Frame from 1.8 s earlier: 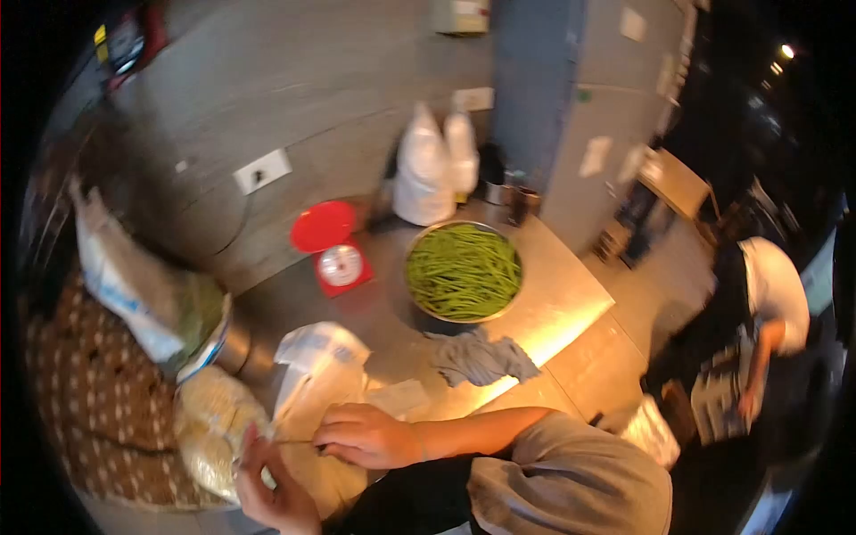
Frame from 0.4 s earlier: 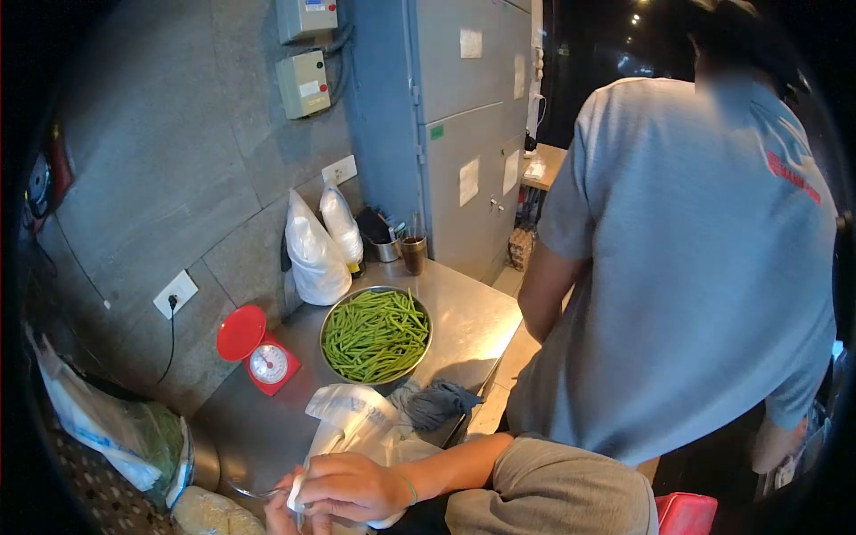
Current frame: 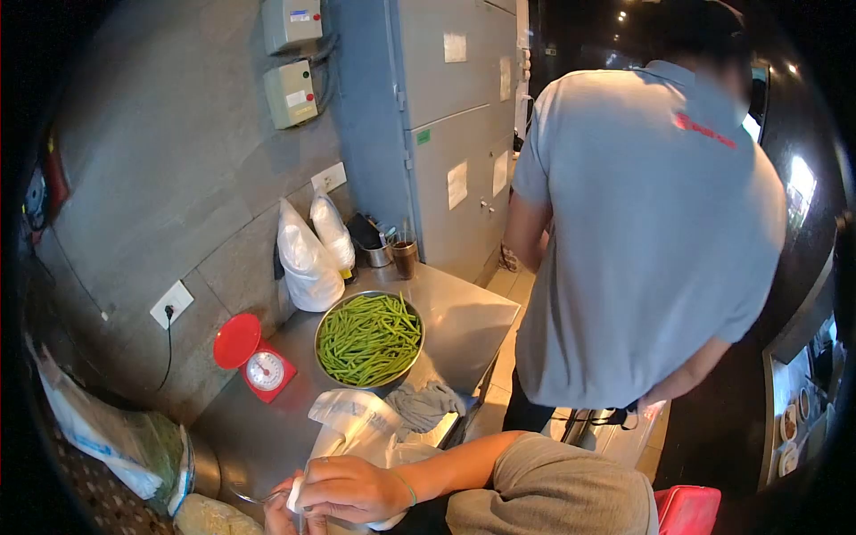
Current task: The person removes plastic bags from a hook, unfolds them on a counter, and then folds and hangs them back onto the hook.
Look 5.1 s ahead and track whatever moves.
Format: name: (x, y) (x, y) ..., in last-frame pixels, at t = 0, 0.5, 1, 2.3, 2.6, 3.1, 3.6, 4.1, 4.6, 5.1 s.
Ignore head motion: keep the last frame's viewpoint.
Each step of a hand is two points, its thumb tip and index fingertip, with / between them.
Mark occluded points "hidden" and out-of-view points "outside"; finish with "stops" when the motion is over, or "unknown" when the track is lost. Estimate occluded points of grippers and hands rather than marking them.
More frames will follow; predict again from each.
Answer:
large stack of white plastic bags: (358, 431) (373, 436) (374, 443) (382, 442) (380, 440) (371, 433) (324, 448) (334, 510) outside (301, 510)
metal S-hook: (261, 496) (275, 511) (285, 531) (293, 529) (294, 529) (294, 494) (235, 466) (222, 528) outside (218, 459)
left hand: (313, 511)/(286, 489) (323, 515)/(295, 493) (327, 522)/(300, 500) (334, 516)/(305, 495) (332, 515)/(308, 494) (344, 514)/(294, 480) outside outside outside outside
right hand: (316, 513)/(307, 503) (324, 519)/(318, 512) (329, 528)/(322, 520) (339, 526)/(334, 518) (337, 524)/(332, 515) (325, 500)/(317, 489) (283, 482)/(281, 470) (323, 509)/(311, 496) (206, 480)/(204, 473) (256, 441)/(254, 438)

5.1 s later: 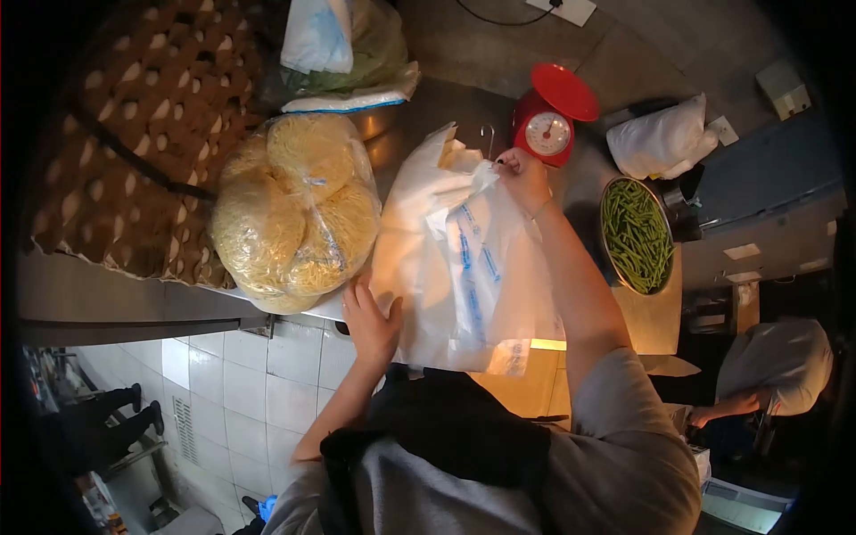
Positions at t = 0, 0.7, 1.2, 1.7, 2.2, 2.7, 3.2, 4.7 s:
large stack of white plastic bags: (455, 267) (455, 268) (462, 257) (460, 265) (467, 253) (465, 261) (467, 260) (450, 246)
metal S-hook: (490, 144) (516, 160) (516, 160) (516, 160) (516, 160) (501, 167) (489, 146) hidden
left hand: (399, 298)/(375, 275) (457, 268)/(434, 257) (482, 268)/(477, 243) (423, 259)/(412, 231) (453, 236)/(453, 212) (479, 184)/(481, 155) (474, 178)/(472, 163) (184, 289)/(175, 285)
right hand: (496, 168)/(500, 165) (509, 182)/(518, 167) (488, 265)/(503, 237) (514, 276)/(528, 251) (533, 234)/(539, 217) (497, 174)/(493, 164) (483, 147)/(482, 144) unknown

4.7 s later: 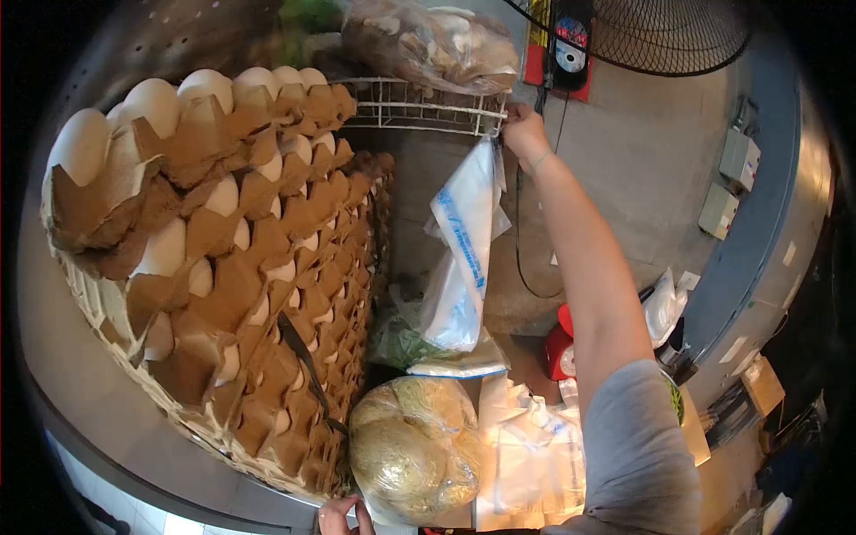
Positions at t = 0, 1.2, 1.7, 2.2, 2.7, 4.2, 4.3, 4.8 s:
lanyard with keys and ID card: hidden (529, 156) (621, 221) (707, 382) (718, 421) (688, 440) stops
left hand: (357, 504)/(354, 500) (403, 518)/(406, 518) (478, 496)/(483, 494) (681, 400)/(686, 357) (718, 399)/(732, 392) outside outside unknown
right hand: (502, 116)/(501, 108) (563, 113)/(560, 106) (676, 131)/(671, 120) (747, 315)/(741, 300) (768, 383)/(765, 371) (682, 428)/(685, 422) (658, 444)/(661, 436) unknown

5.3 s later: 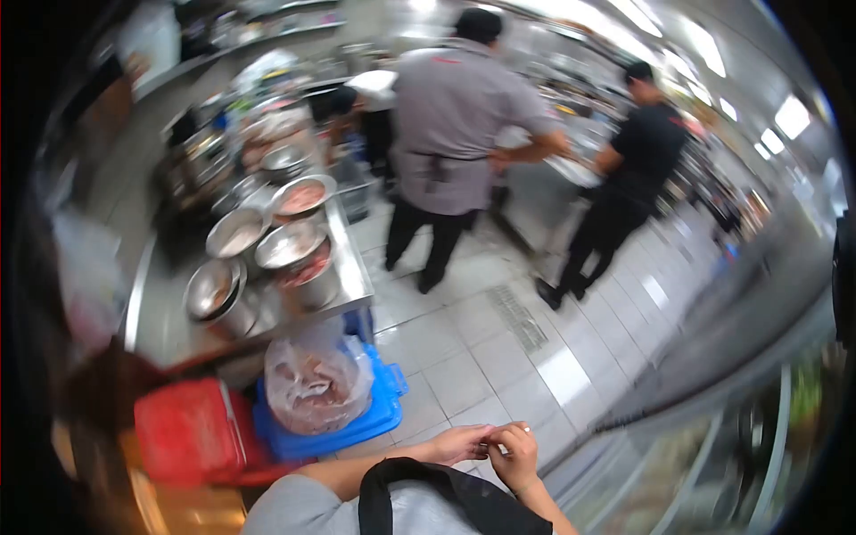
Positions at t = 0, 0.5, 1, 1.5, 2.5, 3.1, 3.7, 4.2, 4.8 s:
left hand: (485, 428)/(501, 438) (443, 379)/(447, 373) (389, 484)/(382, 476) outside unknown
right hand: (493, 442)/(491, 440) (453, 377)/(453, 371) (393, 487)/(388, 483) outside unknown

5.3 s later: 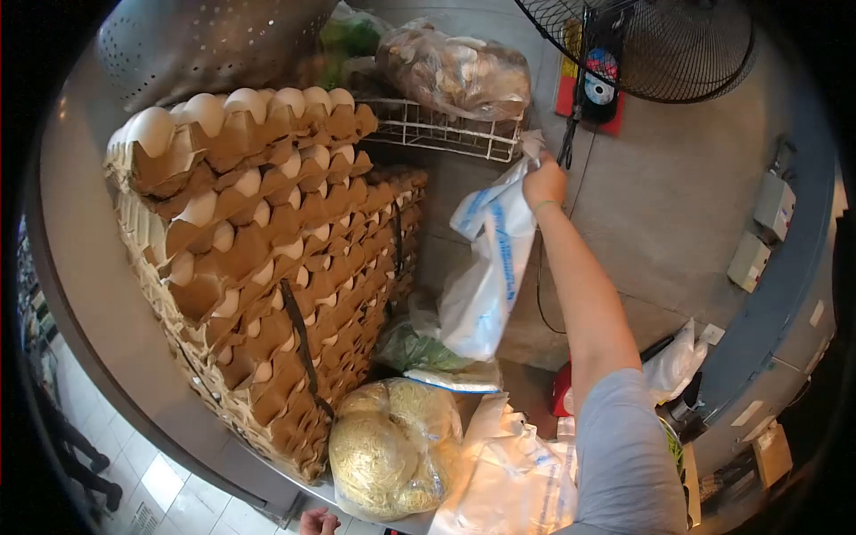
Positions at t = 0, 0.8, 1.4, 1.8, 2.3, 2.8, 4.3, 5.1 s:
small bundle of white plastic bags with blue print: (488, 261) (533, 252) (528, 282) (637, 434) (618, 521) outside (549, 512) (569, 522)
left hand: (329, 517)/(323, 510) (315, 500)/(311, 497) (316, 499)/(311, 499) (507, 520)/(487, 485) outside/(547, 522) outside (592, 456)/(583, 436) (596, 492)/(592, 488)
right hand: (531, 165)/(540, 151) (540, 139)/(530, 131) (577, 168)/(585, 175) (730, 353)/(727, 336) (696, 469)/(695, 457) (675, 525)/(672, 519) (606, 447)/(607, 439) (580, 424)/(578, 424)

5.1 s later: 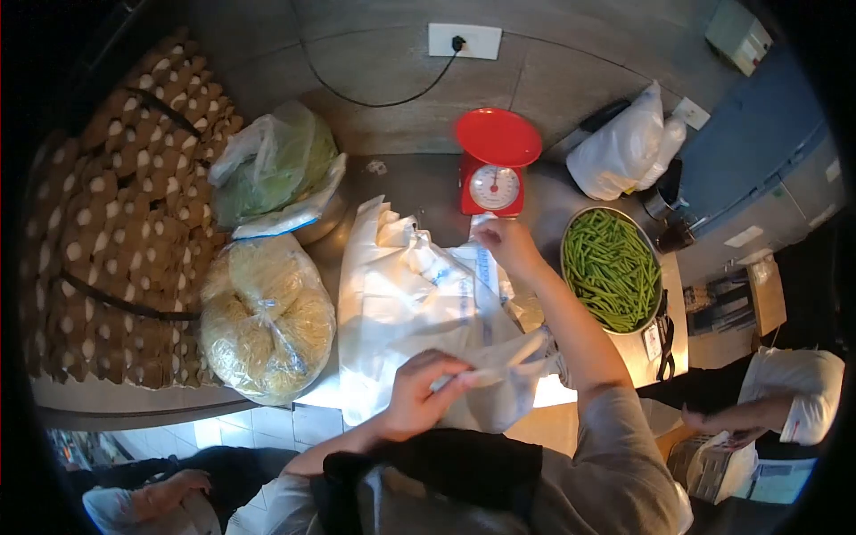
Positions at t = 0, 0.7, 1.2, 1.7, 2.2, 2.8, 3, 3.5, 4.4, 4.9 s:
large stack of white plastic bags: (421, 308) (357, 346) (394, 423) outside hidden outside outside hidden hidden hidden
small bundle of white plastic bags with blue print: (495, 377) (353, 453) (184, 519) (165, 457) outside outside outside outside (228, 331) (205, 87)
metal S-hook: (420, 221) (419, 220) (670, 421) hidden hidden hidden hidden hidden hidden hidden
left hand: (471, 378)/(466, 370) (297, 466)/(292, 460) (125, 471)/(127, 455) unknown
right hand: (479, 236)/(478, 234) (414, 219)/(414, 216) (708, 436)/(718, 412) unknown

